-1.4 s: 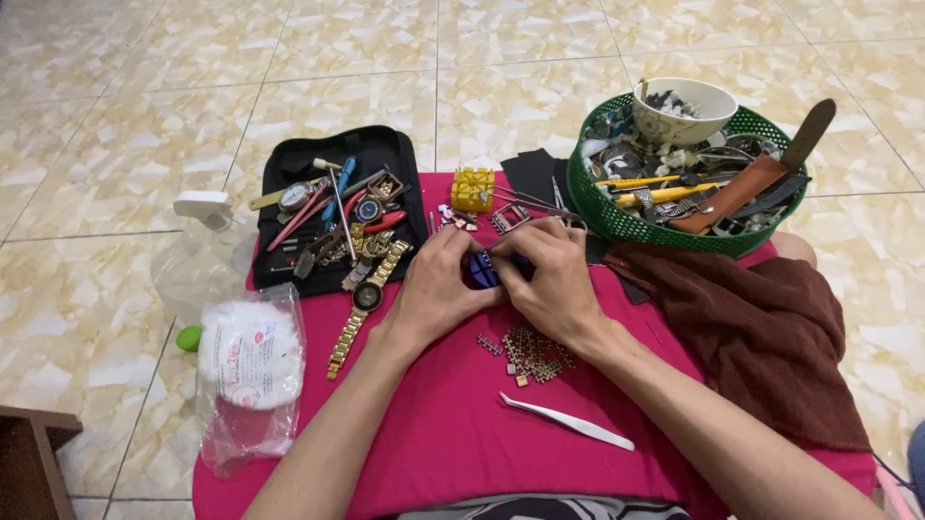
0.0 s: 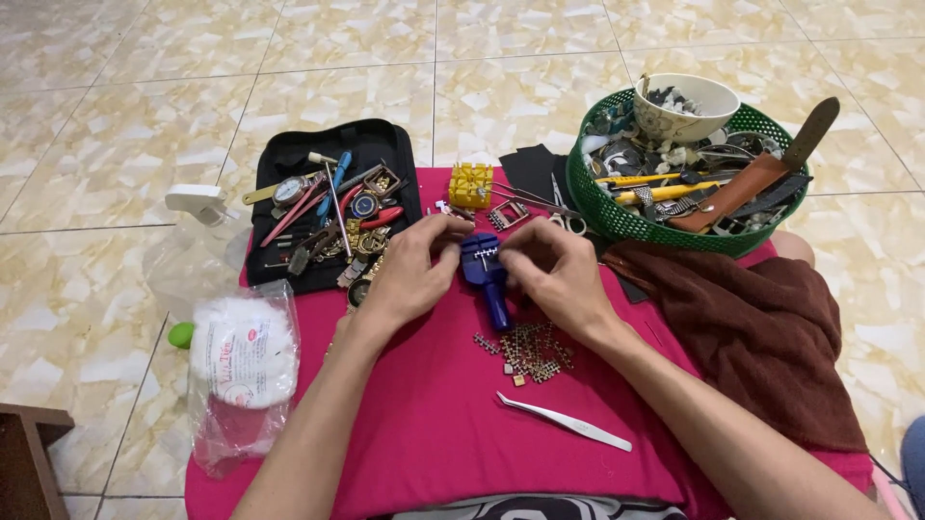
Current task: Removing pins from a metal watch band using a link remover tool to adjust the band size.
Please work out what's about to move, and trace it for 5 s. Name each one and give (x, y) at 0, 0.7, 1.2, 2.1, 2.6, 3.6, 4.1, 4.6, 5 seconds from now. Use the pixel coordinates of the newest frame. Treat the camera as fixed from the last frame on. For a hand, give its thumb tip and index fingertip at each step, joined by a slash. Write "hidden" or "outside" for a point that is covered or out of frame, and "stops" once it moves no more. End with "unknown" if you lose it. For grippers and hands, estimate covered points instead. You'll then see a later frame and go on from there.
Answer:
left hand: (459, 243)/(469, 221) (495, 282)/(481, 229) (490, 296)/(490, 221) (478, 307)/(490, 228) (479, 307)/(491, 224) (482, 306)/(491, 227) (496, 305)/(461, 239) (477, 295)/(471, 232) (477, 295)/(470, 242)
right hand: (508, 257)/(506, 251) (501, 254)/(513, 248) (507, 247)/(504, 240) (502, 260)/(497, 249) (503, 265)/(497, 257) (514, 246)/(507, 237) (507, 272)/(510, 252) (513, 273)/(511, 248) (514, 276)/(513, 248)

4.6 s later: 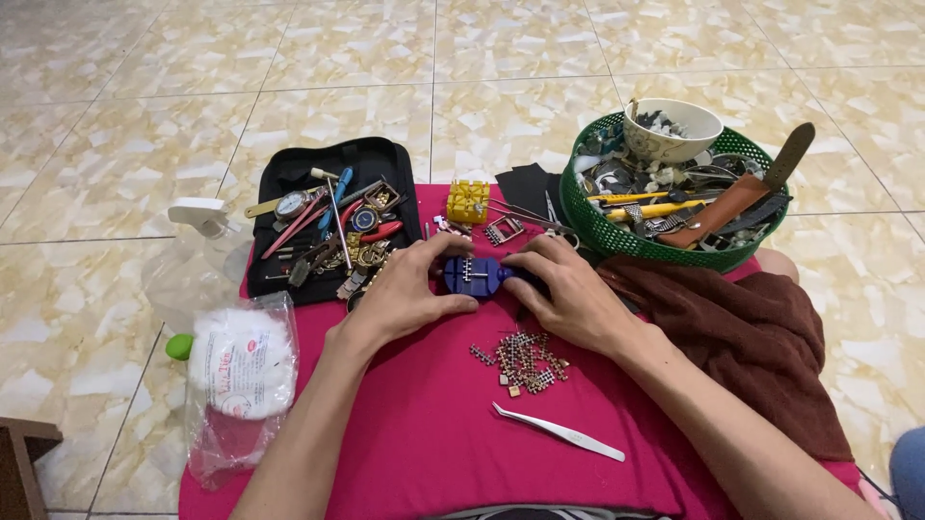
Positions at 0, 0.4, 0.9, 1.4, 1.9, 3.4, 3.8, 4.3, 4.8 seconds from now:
short metal watch band segment: (467, 269) (468, 270) (470, 273) (469, 275) (469, 282) (469, 274) (465, 283) (470, 279) (468, 288)
left hand: (475, 308)/(470, 247) (475, 308)/(468, 257) (478, 307)/(469, 258) (479, 304)/(469, 259) (479, 303)/(471, 266) (471, 296)/(478, 255) (475, 316)/(476, 253) (487, 306)/(478, 247) (489, 312)/(491, 254)
right hand: (510, 288)/(508, 263) (511, 290)/(510, 263) (515, 292)/(509, 262) (512, 296)/(514, 268) (511, 294)/(516, 260) (514, 271)/(521, 228) (526, 289)/(516, 255) (531, 271)/(527, 236) (518, 271)/(528, 243)

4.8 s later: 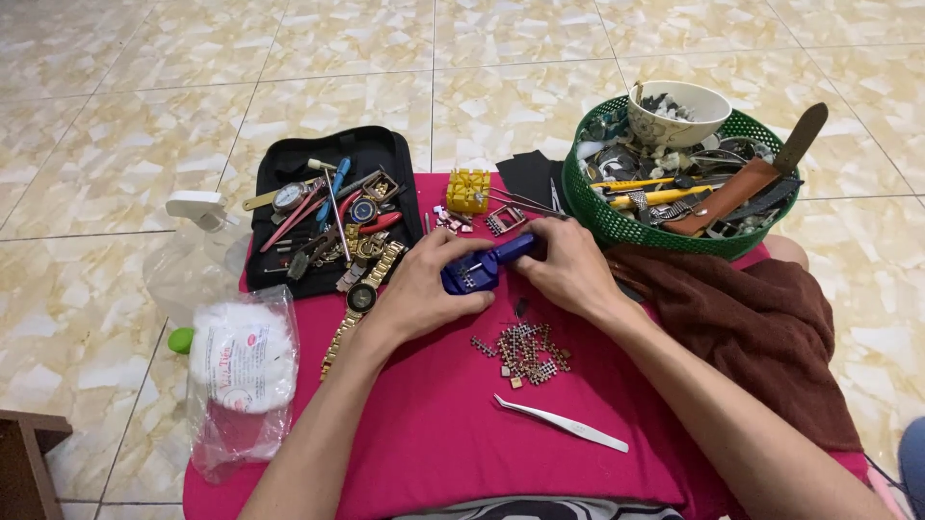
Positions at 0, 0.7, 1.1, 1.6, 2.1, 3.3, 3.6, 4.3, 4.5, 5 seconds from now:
left hand: (488, 303)/(490, 244) (489, 299)/(458, 258) (487, 299)/(458, 259) (477, 295)/(461, 264) (479, 297)/(461, 263) (475, 301)/(458, 272) (474, 298)/(454, 269) (474, 303)/(454, 269) (477, 302)/(453, 267) (484, 296)/(456, 258)
right hand: (519, 261)/(528, 232) (526, 257)/(522, 232) (518, 267)/(514, 241) (518, 276)/(516, 248) (520, 272)/(516, 245) (513, 278)/(509, 253) (510, 280)/(507, 254) (510, 279)/(511, 254) (512, 278)/(511, 250) (518, 257)/(517, 253)

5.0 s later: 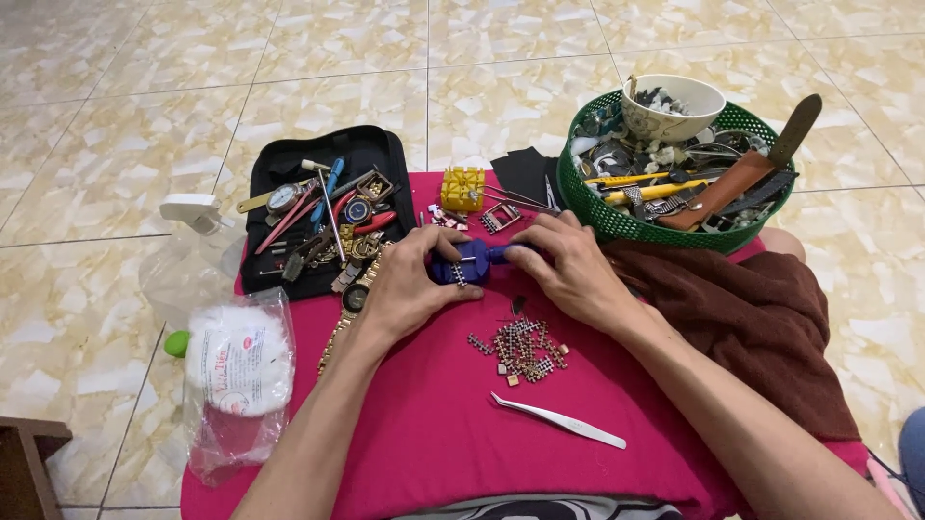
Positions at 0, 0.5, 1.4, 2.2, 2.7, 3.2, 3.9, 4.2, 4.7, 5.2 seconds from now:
right hand: (513, 254)/(513, 250) (512, 254)/(515, 242) (511, 263)/(513, 241) (507, 263)/(503, 253) (502, 273)/(515, 250) (502, 273)/(512, 255) (502, 273)/(514, 254) (501, 274)/(512, 254) (500, 278)/(510, 255) (507, 262)/(505, 232)

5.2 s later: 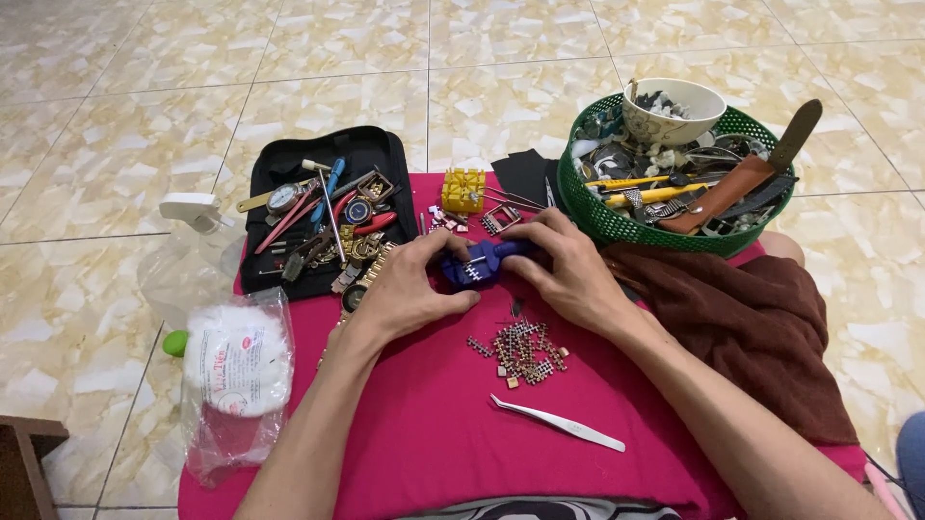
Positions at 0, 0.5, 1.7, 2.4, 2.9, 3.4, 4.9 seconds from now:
left hand: (474, 299)/(462, 256) (487, 303)/(473, 252) (475, 293)/(460, 257) (482, 282)/(454, 257) (475, 280)/(455, 257) (475, 281)/(454, 250) (469, 286)/(455, 261)

